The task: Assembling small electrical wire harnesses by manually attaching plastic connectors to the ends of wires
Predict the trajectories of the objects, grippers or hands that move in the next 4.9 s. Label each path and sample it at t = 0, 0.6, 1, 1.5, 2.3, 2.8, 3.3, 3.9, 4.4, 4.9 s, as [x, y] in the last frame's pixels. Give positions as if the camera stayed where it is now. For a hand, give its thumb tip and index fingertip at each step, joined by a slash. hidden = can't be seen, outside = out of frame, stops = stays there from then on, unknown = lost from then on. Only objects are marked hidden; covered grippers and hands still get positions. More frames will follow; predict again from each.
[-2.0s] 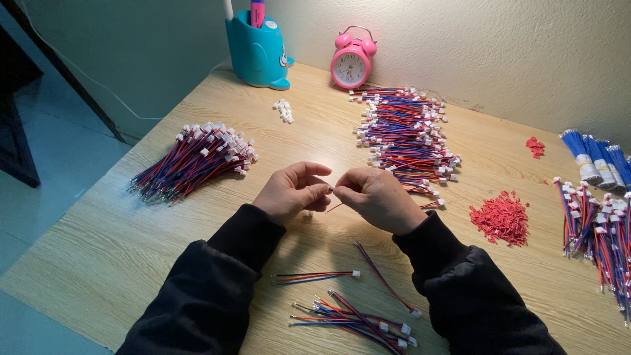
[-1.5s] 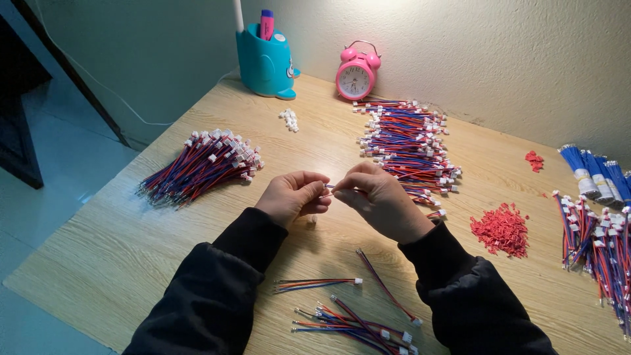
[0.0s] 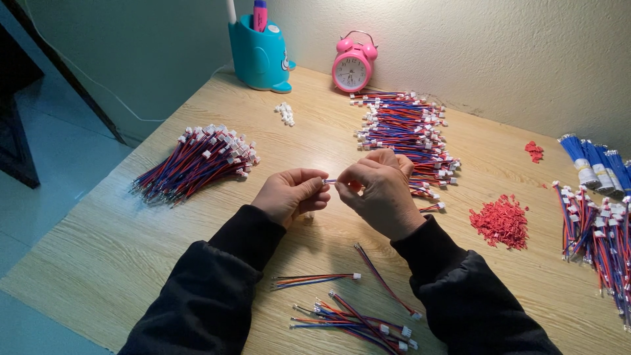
red and blue wire harness: [343, 183] [342, 184] [352, 181] [383, 189] [383, 189] [383, 189] hidden hidden hidden hidden
red and blue wire harness: [315, 279] [315, 279] [315, 279] [315, 279] [357, 213] [363, 194] [354, 196] [353, 193] [349, 186] [346, 189]
left hand: [322, 180]/[325, 177] [324, 180]/[327, 177] [323, 178]/[326, 175] [328, 176]/[325, 160] [357, 218]/[361, 215] [334, 198]/[336, 196] [334, 197]/[338, 194] [330, 186]/[332, 186] [335, 181]/[334, 184] [334, 181]/[335, 181]
right hand: [338, 187]/[338, 185] [333, 186]/[337, 187] [338, 187]/[340, 162] [356, 268]/[354, 250] [370, 207]/[365, 209] [390, 189]/[389, 193] [361, 188]/[362, 171] [353, 196]/[352, 199] [350, 189]/[347, 190] [346, 189]/[344, 186]

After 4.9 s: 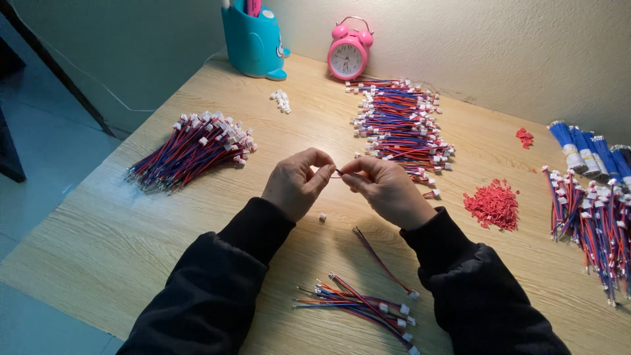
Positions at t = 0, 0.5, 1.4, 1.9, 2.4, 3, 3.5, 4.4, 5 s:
red and blue wire harness: [343, 176] [352, 177] [345, 188] [347, 188] [348, 188] [348, 192] [345, 190] [340, 177] [345, 173]
small white plastic connector: [322, 217] [322, 217] [328, 179] [330, 180] [330, 181] [331, 183] [332, 183] [322, 170] [325, 172]
left hand: [331, 167]/[332, 168] [325, 216]/[329, 200] [327, 184]/[325, 175] [327, 185]/[326, 177] [327, 186]/[327, 178] [330, 187]/[328, 179] [331, 185]/[330, 178] [319, 170]/[319, 168] [323, 172]/[324, 171]
right hand: [343, 176]/[340, 174] [350, 178]/[350, 178] [346, 191]/[345, 190] [347, 190]/[346, 189] [346, 190]/[345, 190] [346, 190]/[345, 191] [345, 188]/[342, 190] [335, 187]/[333, 184] [340, 173]/[338, 171]

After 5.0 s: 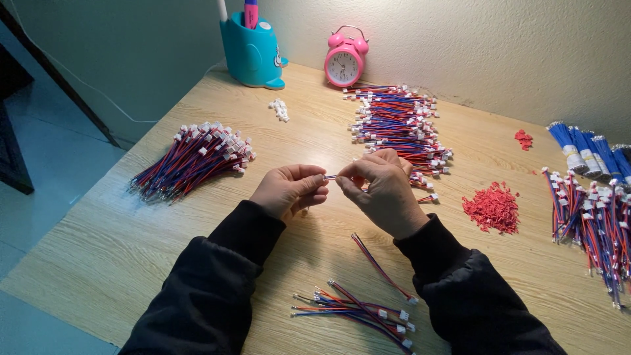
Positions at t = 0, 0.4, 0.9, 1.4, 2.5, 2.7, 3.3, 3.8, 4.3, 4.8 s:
red and blue wire harness: [340, 178] [341, 177] [342, 179] [346, 171] [404, 221] [404, 221] [404, 221] [404, 221] hidden hidden
red and blue wire harness: [380, 269] [380, 269] [380, 269] [380, 269] [391, 250] [385, 237] [378, 204] [368, 201] [357, 197] [355, 196]
small white plastic connector: [324, 177] [326, 177] [327, 179] [332, 173] [373, 213] [373, 213] [373, 213] [373, 213] hidden hidden
left hand: [322, 178]/[323, 176] [324, 177]/[324, 175] [326, 179]/[326, 176] [329, 173]/[327, 166] [377, 237]/[372, 223] [393, 247]/[388, 227] [352, 204]/[354, 203] [341, 201]/[342, 200] [334, 184]/[339, 193] [339, 194]/[339, 194]
right hand: [338, 179]/[336, 176] [339, 182]/[338, 180] [339, 183]/[341, 184] [351, 175]/[348, 175] [417, 255]/[410, 255] [402, 234]/[392, 234] [396, 205]/[396, 208] [387, 199]/[394, 165] [359, 200]/[358, 203] [357, 198]/[355, 203]

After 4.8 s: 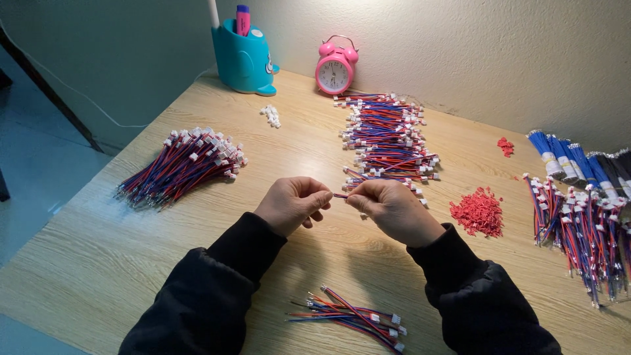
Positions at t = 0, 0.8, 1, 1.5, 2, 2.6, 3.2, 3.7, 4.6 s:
red and blue wire harness: [347, 197] [344, 193] [345, 195] [344, 195] [343, 190] [332, 198] [334, 207] [336, 211] [336, 205]
small white plastic connector: [300, 211] [300, 211] [300, 211] [300, 211] [300, 211] [300, 211] [311, 204] [319, 199] [326, 198]
left hand: [331, 196]/[331, 196] [329, 191]/[330, 192] [333, 193]/[331, 195] [333, 192]/[331, 195] [331, 187]/[331, 193] [319, 192]/[322, 188] [305, 210]/[301, 205] [316, 201]/[318, 194] [327, 199]/[326, 196]
right hand: [349, 199]/[347, 204] [346, 196]/[346, 197] [345, 197]/[345, 198] [345, 199]/[345, 199] [345, 192]/[343, 193] [336, 197]/[335, 200] [336, 204]/[334, 208] [339, 209]/[336, 212] [338, 203]/[338, 203]

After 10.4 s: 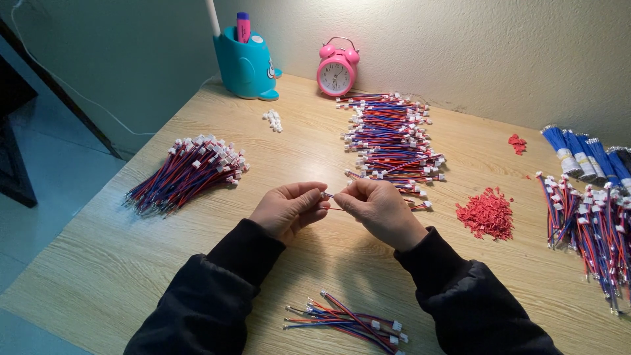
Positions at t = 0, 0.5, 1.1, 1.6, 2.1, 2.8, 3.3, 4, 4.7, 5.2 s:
red and blue wire harness: [336, 201] [337, 204] [337, 206] [337, 203] [336, 206] [330, 192] [329, 191] [333, 191] [333, 194] [344, 186]
left hand: [320, 191]/[324, 188] [323, 197]/[326, 191] [326, 200]/[325, 188] [327, 198]/[325, 184] [328, 201]/[327, 186] [317, 189]/[319, 184] [318, 190]/[320, 185] [319, 192]/[322, 189] [322, 193]/[325, 190] [327, 192]/[326, 181]
right hand: [338, 199]/[341, 202] [339, 204]/[339, 204] [338, 201]/[338, 203] [339, 199]/[338, 203] [338, 200]/[339, 203] [332, 200]/[331, 195] [326, 201]/[323, 200] [337, 194]/[336, 197] [333, 197]/[335, 198] [349, 188]/[349, 190]

